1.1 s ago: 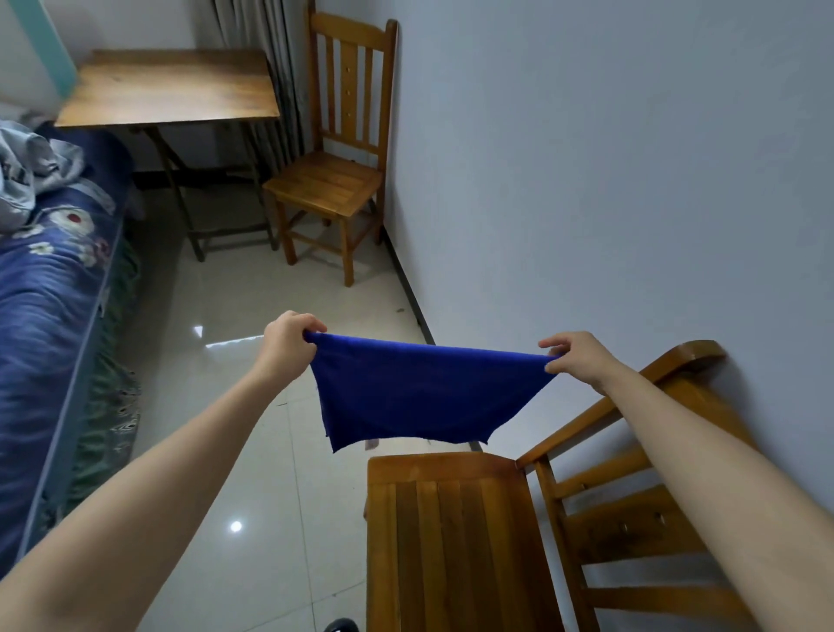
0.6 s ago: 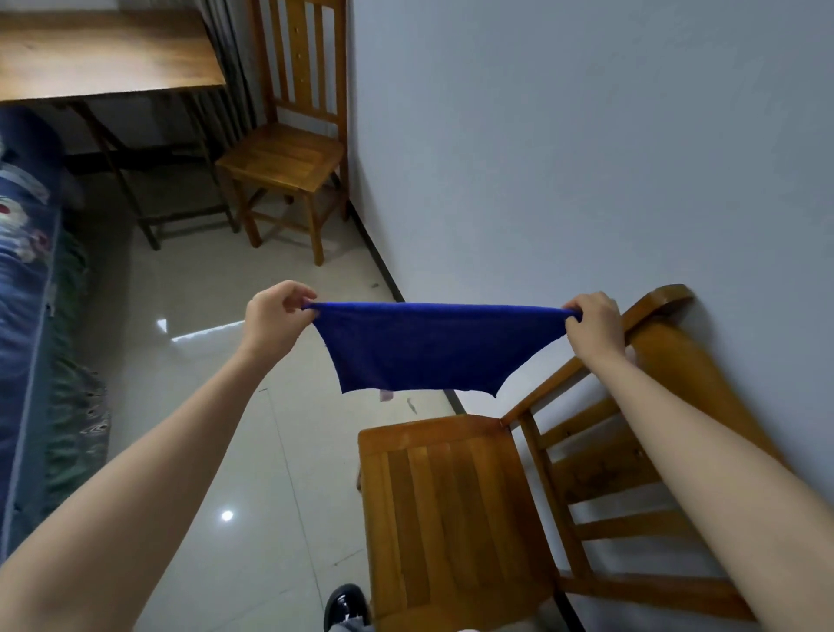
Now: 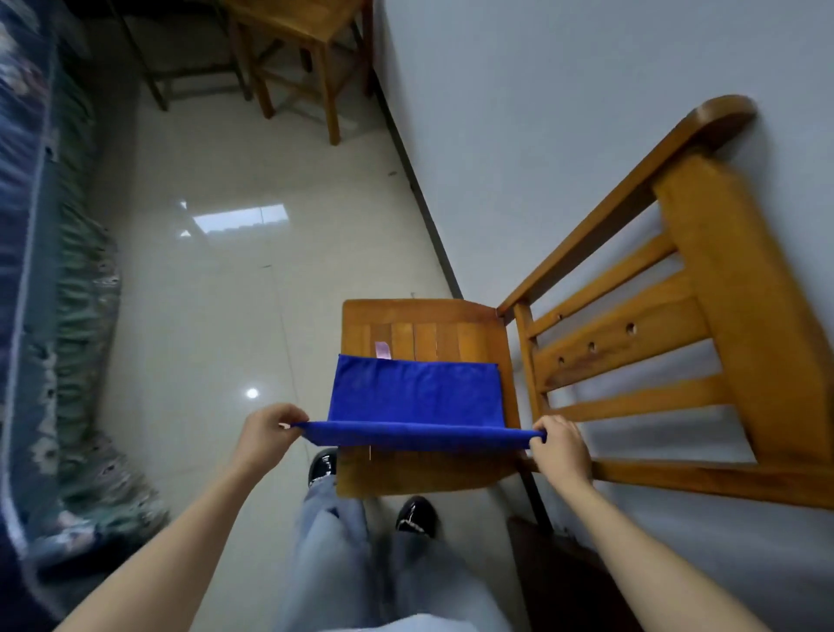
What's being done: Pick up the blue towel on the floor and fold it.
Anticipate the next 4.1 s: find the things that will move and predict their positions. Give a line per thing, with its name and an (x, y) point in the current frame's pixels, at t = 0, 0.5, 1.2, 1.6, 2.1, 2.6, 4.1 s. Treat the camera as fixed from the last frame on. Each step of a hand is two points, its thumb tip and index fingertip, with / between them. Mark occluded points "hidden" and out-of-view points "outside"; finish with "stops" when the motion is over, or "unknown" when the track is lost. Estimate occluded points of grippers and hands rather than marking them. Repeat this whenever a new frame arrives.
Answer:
blue towel with pink tag: (418, 410) (421, 435) (416, 429) (416, 429) (427, 417) (394, 412) (382, 424)
left hand: (297, 432)/(303, 426) (317, 421)/(322, 410) (368, 470)/(367, 443) (368, 472)/(367, 441) (366, 463)/(367, 437) (349, 425)/(360, 425) (368, 431)/(364, 399)
right hand: (539, 432)/(532, 433) (524, 422)/(518, 421) (465, 463)/(464, 447) (491, 458)/(516, 460) (505, 435)/(513, 434) (385, 436)/(391, 427) (399, 441)/(408, 409)

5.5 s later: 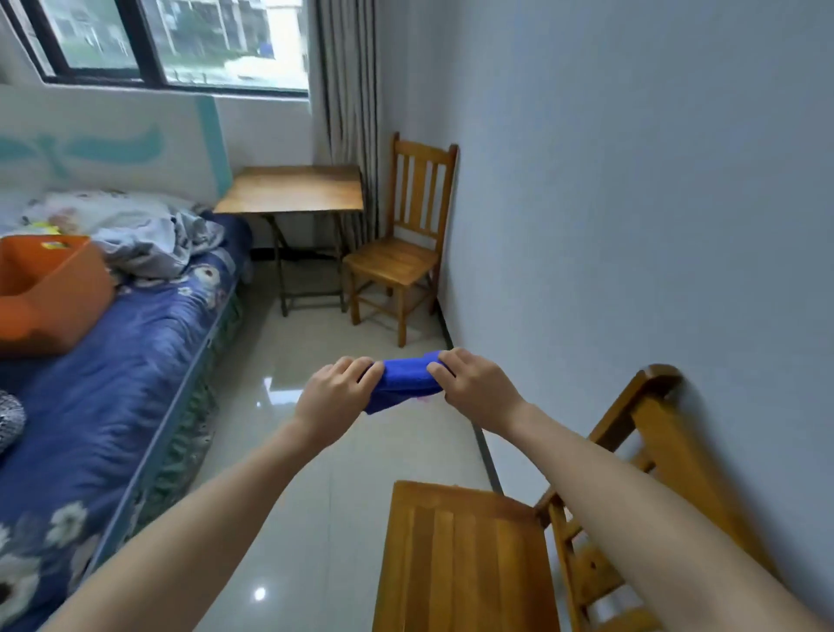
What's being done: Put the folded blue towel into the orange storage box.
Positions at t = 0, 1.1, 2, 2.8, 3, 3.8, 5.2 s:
blue towel with pink tag: (405, 379) (7, 332) (208, 247) (220, 192) (208, 176) (80, 175) (21, 251)
left hand: (356, 384)/(374, 364) outside (164, 229)/(174, 225) (196, 176)/(199, 172) (188, 166)/(188, 165) (55, 163)/(54, 158) (18, 263)/(17, 266)
right hand: (457, 364)/(441, 363) (100, 299)/(47, 272) (241, 219)/(226, 211) (244, 178)/(228, 168) (233, 173)/(212, 159) (102, 162)/(86, 162) (43, 236)/(34, 244)

